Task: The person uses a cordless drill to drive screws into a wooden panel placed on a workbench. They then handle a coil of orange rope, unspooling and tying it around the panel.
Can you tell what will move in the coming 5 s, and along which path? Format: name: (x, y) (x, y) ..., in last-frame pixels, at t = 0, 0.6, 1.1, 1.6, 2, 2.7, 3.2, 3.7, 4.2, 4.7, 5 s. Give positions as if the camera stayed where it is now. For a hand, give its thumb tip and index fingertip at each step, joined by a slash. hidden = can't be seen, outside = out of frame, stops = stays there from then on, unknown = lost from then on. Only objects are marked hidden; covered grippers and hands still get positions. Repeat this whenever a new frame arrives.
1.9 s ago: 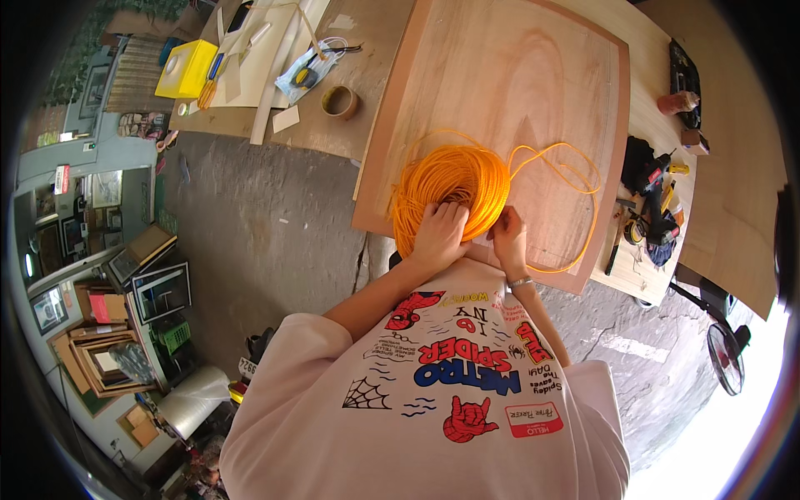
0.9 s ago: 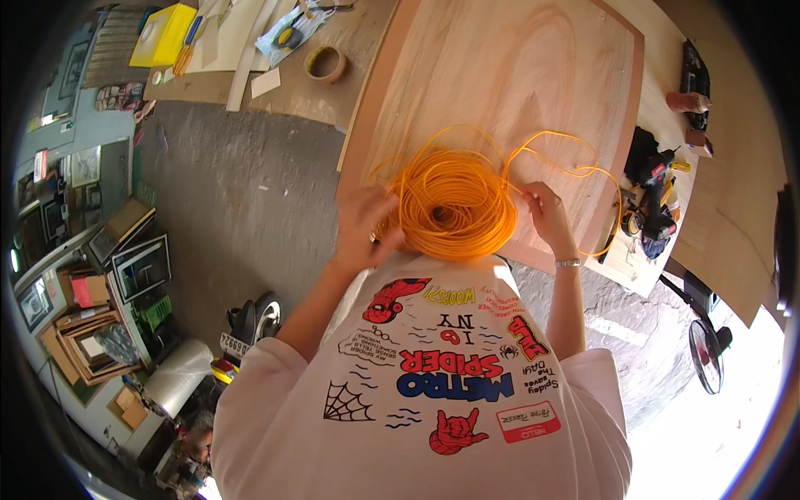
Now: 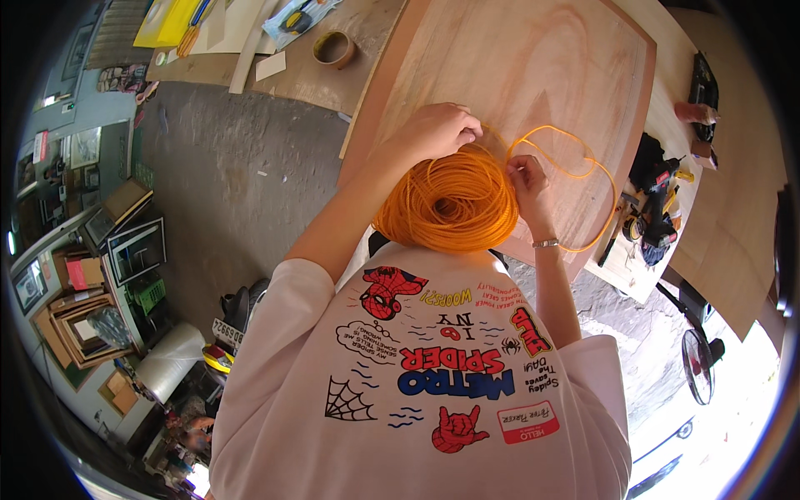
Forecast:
coil of orange rope: (448, 201) (444, 199) (444, 198) (448, 198) (449, 192) (453, 190) (427, 215) (440, 217) (464, 176) (471, 125) (473, 119)
left hand: (470, 140)/(472, 135) (357, 146)/(361, 140) (365, 219)/(367, 216) (408, 250)/(410, 247) (408, 247)/(408, 242) (414, 236)/(409, 234) (444, 322)/(442, 316) (445, 292)/(440, 257) (444, 213)/(427, 166) (453, 193)/(473, 128) (469, 165)/(446, 107)
right hand: (510, 169)/(509, 166) (518, 176)/(512, 170) (507, 149)/(500, 141) (540, 136)/(518, 130) (513, 135)/(503, 129) (504, 131)/(497, 125) (445, 281)/(424, 263) unknown

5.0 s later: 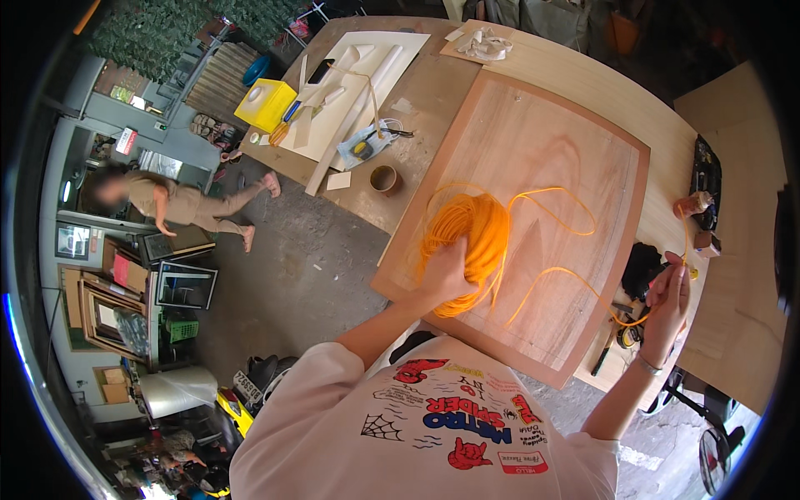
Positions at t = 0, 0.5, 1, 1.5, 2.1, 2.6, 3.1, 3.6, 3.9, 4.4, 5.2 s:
coil of orange rope: (469, 244) (344, 81) (367, 107) (382, 110) (358, 127) (362, 132) (359, 130) (363, 123) (366, 118) (363, 107) (363, 123)
left hand: (473, 282)/(459, 235) (351, 101)/(339, 63) (428, 288)/(429, 283) (434, 288)/(438, 279) (434, 295)/(430, 286) (436, 290)/(431, 286) (431, 289)/(428, 287) (436, 289)/(436, 285) (440, 288)/(440, 287) (442, 286)/(439, 286) (445, 292)/(441, 304)
right hand: (686, 267)/(672, 253) (708, 223)/(700, 186) (477, 300)/(475, 294) (477, 286)/(472, 279) (466, 276)/(463, 275) (460, 276)/(456, 275) (431, 286)/(429, 280) (449, 285)/(447, 281) (446, 285)/(442, 282) (443, 283)/(444, 280) (446, 281)/(449, 283)

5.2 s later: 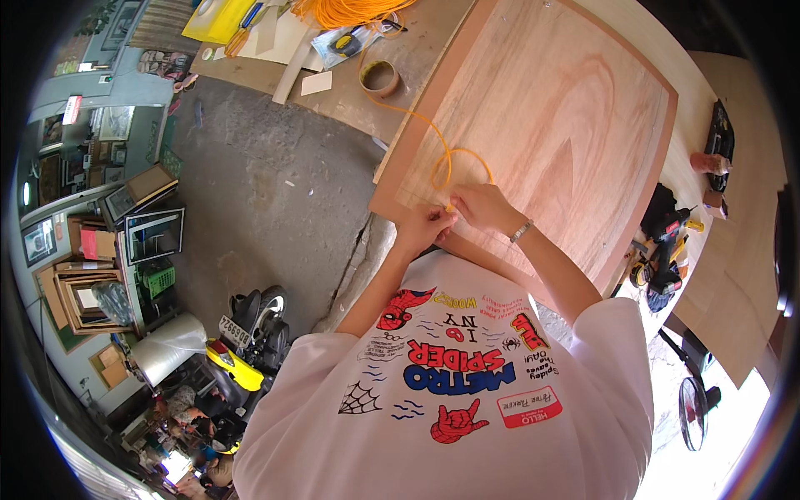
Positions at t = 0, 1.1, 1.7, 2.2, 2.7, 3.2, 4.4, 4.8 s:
coil of orange rope: (350, 11) (349, 11) (344, 15) (344, 17) (345, 20) outside outside (360, 2)
left hand: (456, 213)/(451, 226) (453, 216)/(449, 208) (452, 212)/(448, 203) (449, 200)/(446, 200) (456, 201)/(457, 199) (442, 200)/(440, 198) (439, 204)/(441, 206) (449, 203)/(448, 209)
right hand: (456, 199)/(459, 200) (454, 206)/(453, 206) (455, 197)/(454, 196) (454, 217)/(458, 213) (475, 199)/(466, 196) (446, 201)/(441, 193) (448, 197)/(451, 193) (455, 197)/(460, 194)

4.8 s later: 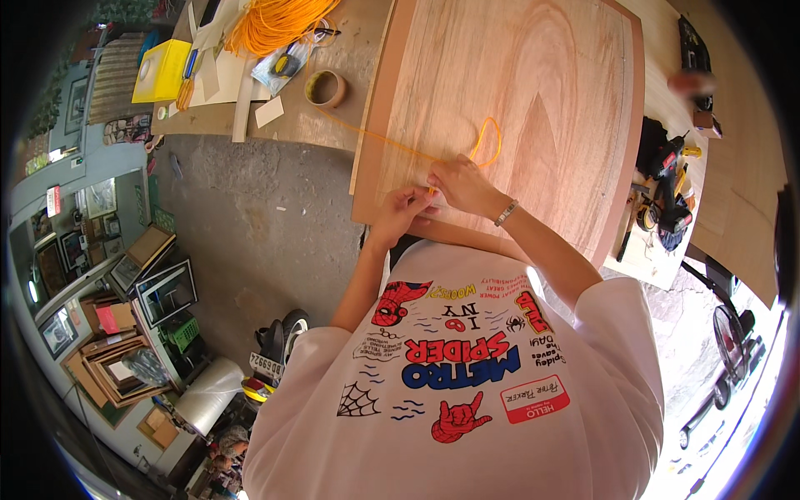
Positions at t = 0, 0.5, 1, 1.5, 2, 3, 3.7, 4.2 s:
coil of orange rope: (280, 22) (280, 22) (281, 23) (278, 25) (279, 22) (296, 5) (308, 3) outside
left hand: (429, 195)/(430, 201) (437, 190)/(436, 190) (437, 180)/(439, 178) (439, 180)/(439, 177) (432, 173)/(429, 173) (425, 179)/(427, 180) (379, 78)/(378, 86) outside
right hand: (434, 186)/(438, 182) (447, 182)/(454, 178) (453, 178)/(447, 175) (452, 178)/(448, 175) (436, 169)/(439, 171) (453, 175)/(452, 170) (610, 115)/(618, 95) (504, 126)/(513, 83)

